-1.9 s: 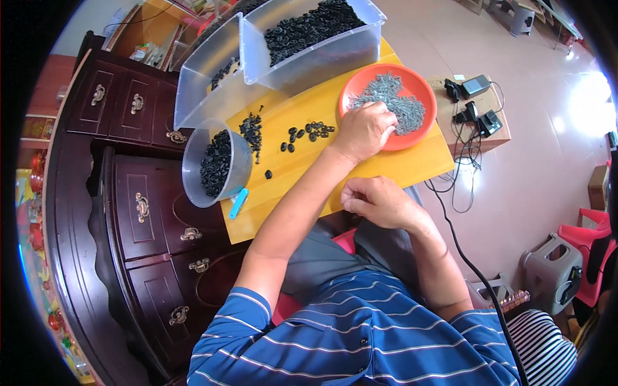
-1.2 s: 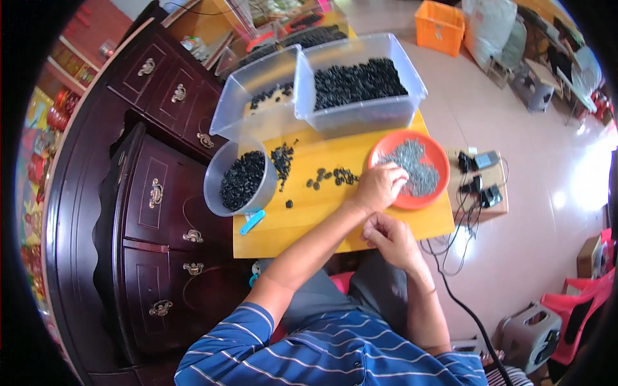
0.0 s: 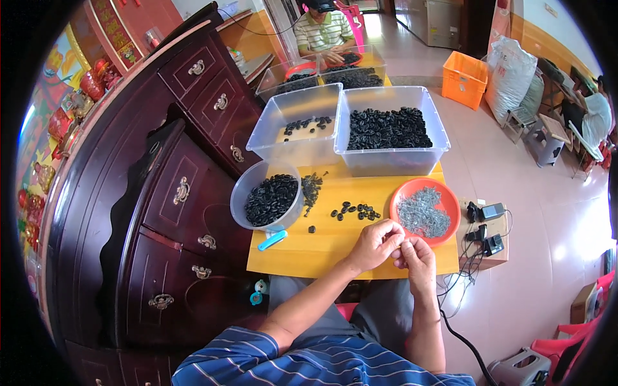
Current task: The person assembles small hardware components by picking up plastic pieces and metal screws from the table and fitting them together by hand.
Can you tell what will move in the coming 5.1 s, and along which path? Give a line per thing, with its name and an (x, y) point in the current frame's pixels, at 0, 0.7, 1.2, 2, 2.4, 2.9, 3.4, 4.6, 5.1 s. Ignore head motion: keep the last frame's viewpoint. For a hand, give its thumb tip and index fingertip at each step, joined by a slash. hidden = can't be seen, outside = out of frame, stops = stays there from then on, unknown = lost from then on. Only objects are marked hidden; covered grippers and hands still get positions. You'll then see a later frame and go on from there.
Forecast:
small black plastic base piece: hidden hidden (401, 250) (399, 244) (396, 243) (388, 243) (386, 242) (403, 245) (405, 243)
left hand: (401, 236)/(400, 237) (391, 241)/(391, 240) (394, 247)/(392, 249) (389, 242)/(390, 244) (389, 241)/(390, 243) (380, 242)/(381, 243) (378, 239)/(377, 244) (367, 246)/(368, 238) (363, 226)/(361, 211)
right hand: (407, 242)/(400, 244) (401, 243)/(396, 247) (406, 247)/(402, 248) (401, 246)/(399, 240) (399, 245)/(396, 239) (390, 248)/(393, 243) (384, 248)/(389, 244) (401, 248)/(398, 244) (407, 243)/(404, 240)

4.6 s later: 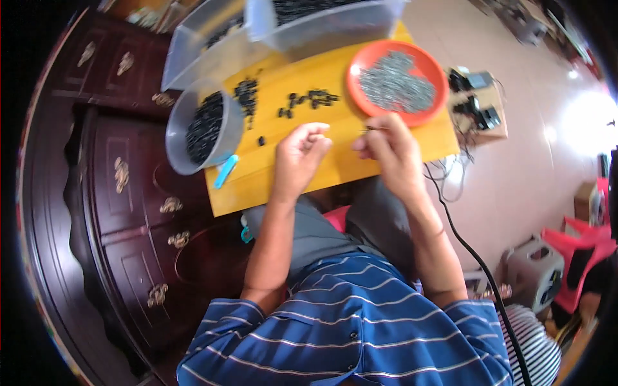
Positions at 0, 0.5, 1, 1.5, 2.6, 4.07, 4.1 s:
small black plastic base piece: (370, 128) (372, 124) (371, 127) (375, 122) (369, 123) (358, 133) (359, 133)
black oval plastic cap: (315, 103) (308, 104) hidden hidden hidden (338, 138) (339, 138)
left hand: (324, 141)/(323, 130) (314, 118)/(306, 101) (313, 122)/(309, 116) (340, 140)/(336, 135) outside (344, 150)/(342, 129) (344, 149)/(342, 129)
right hand: (368, 132)/(363, 128) (375, 125)/(370, 121) (373, 128)/(368, 125) (379, 122)/(376, 121) (376, 122)/(373, 123) (364, 132)/(360, 127) (364, 132)/(361, 127)

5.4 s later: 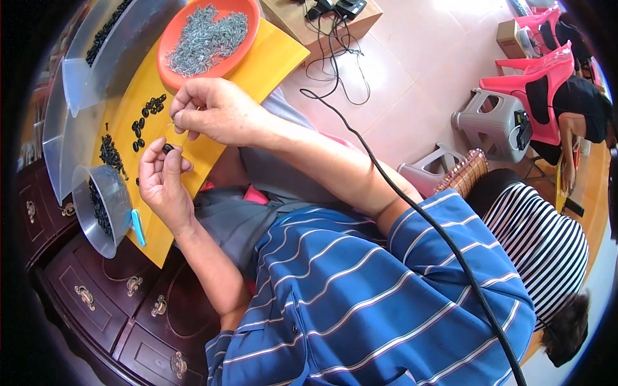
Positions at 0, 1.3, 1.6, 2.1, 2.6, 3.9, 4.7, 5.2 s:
small black plastic base piece: hidden (185, 127) (187, 128) (186, 132) (185, 136) (182, 129) (150, 176) (137, 175)
black oval plastic cap: (168, 149) (176, 139) (177, 140) (180, 137) (184, 136) (182, 129) (149, 175) (137, 175)
thin metal pin: (171, 124) (185, 130) (187, 132) hidden hidden hidden hidden hidden
left hand: (172, 150)/(162, 138) (188, 142)/(173, 129) (191, 143)/(175, 131) (192, 143)/(179, 127) (196, 145)/(178, 122) (186, 132)/(172, 121) (157, 178)/(145, 170) (175, 120)/(161, 106)
right hand: (177, 119)/(177, 118) (190, 122)/(185, 120) (192, 124)/(187, 122) (192, 129)/(189, 126) (189, 128)/(192, 130) (188, 114)/(192, 123) (200, 134)/(209, 132) (200, 132)/(208, 129)

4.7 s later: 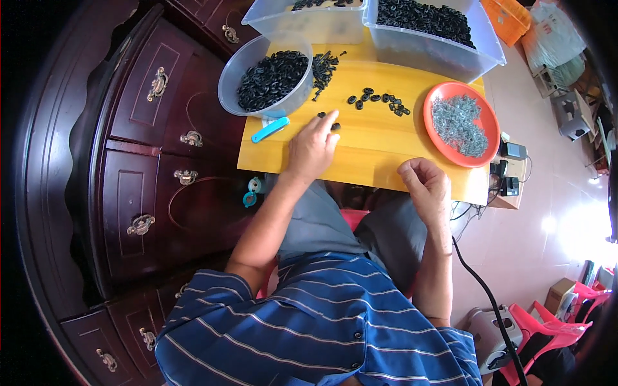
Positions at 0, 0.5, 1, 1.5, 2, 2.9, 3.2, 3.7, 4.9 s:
small black plastic base piece: (335, 127) (330, 114) stops
black oval plastic cap: (335, 126) (330, 113) stops
small black plastic base piece: (399, 113) (400, 110) (378, 150) (381, 189) (414, 157) (411, 177) (414, 173) (413, 171) (432, 159)
left hand: (337, 135)/(337, 120) (395, 132)/(398, 112) (383, 171)/(382, 154) (375, 191)/(375, 185) (409, 155)/(407, 156) (450, 142)/(448, 142) (450, 144)/(449, 143) (451, 140)/(451, 139) (436, 140)/(435, 144)
right hand: (405, 167)/(406, 171) (408, 167)/(409, 169) (411, 166)/(411, 169) (408, 165)/(409, 169) (412, 163)/(409, 158) (411, 181)/(406, 175) (415, 175)/(410, 169) (415, 174)/(410, 167) (434, 160)/(430, 150)

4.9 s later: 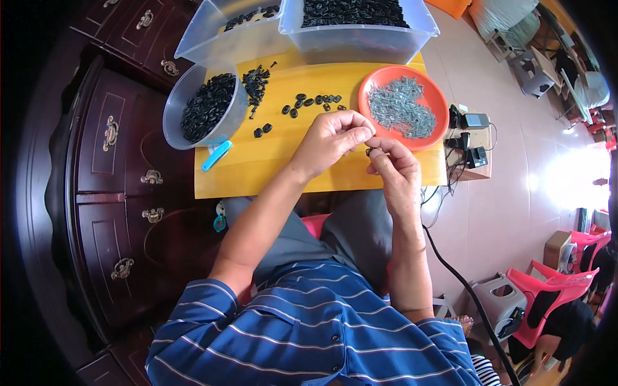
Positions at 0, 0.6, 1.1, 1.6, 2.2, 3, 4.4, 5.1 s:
small black plastic base piece: (370, 152) (366, 149) (365, 150) (363, 150) (361, 151) (366, 148) (355, 153) (346, 160)
black oval plastic cap: (294, 113) (294, 113) (294, 113) (295, 117) (296, 122) (327, 146) (328, 154) (332, 156)
thin metal pin: (373, 136) (365, 143) (363, 147) (360, 152) hidden hidden (352, 155) (342, 161)
left hand: (370, 131)/(372, 135) (360, 140)/(363, 140) (359, 146)/(360, 148) (315, 134)/(308, 115) (299, 131)/(294, 116) (331, 149)/(328, 142) (330, 161)/(333, 145) (334, 165)/(334, 147)
right hand: (374, 152)/(367, 142) (371, 151)/(373, 141) (368, 152)/(376, 149) (366, 152)/(366, 141) (365, 153)/(361, 147) (372, 149)/(369, 140) (362, 152)/(361, 144) (350, 161)/(349, 152)

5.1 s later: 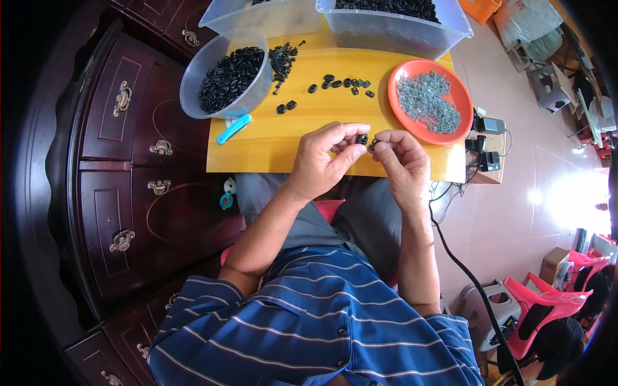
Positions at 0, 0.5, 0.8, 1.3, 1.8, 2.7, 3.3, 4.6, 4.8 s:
small black plastic base piece: (374, 145) (373, 144) (373, 144) (381, 144) (379, 146) (365, 136) hidden (348, 125) (335, 136)
black oval plastic cap: (362, 139) (368, 143) (371, 143) (382, 144) (379, 146) (377, 142) hidden (323, 129) (311, 136)
left hand: (362, 149)/(365, 130) (367, 153)/(372, 134) (368, 152)/(376, 135) (383, 153)/(386, 132) (379, 154)/(383, 134) (370, 138)/(378, 129) (365, 165)/(364, 145) (342, 224)/(345, 220) (329, 211)/(331, 205)
right hand: (378, 147)/(377, 138) (378, 147)/(376, 140) (379, 147)/(375, 142) (391, 140)/(382, 141) (392, 142)/(383, 145) (378, 138)/(372, 141) (382, 149)/(380, 152) (358, 124)/(357, 116) (337, 137)/(338, 129)

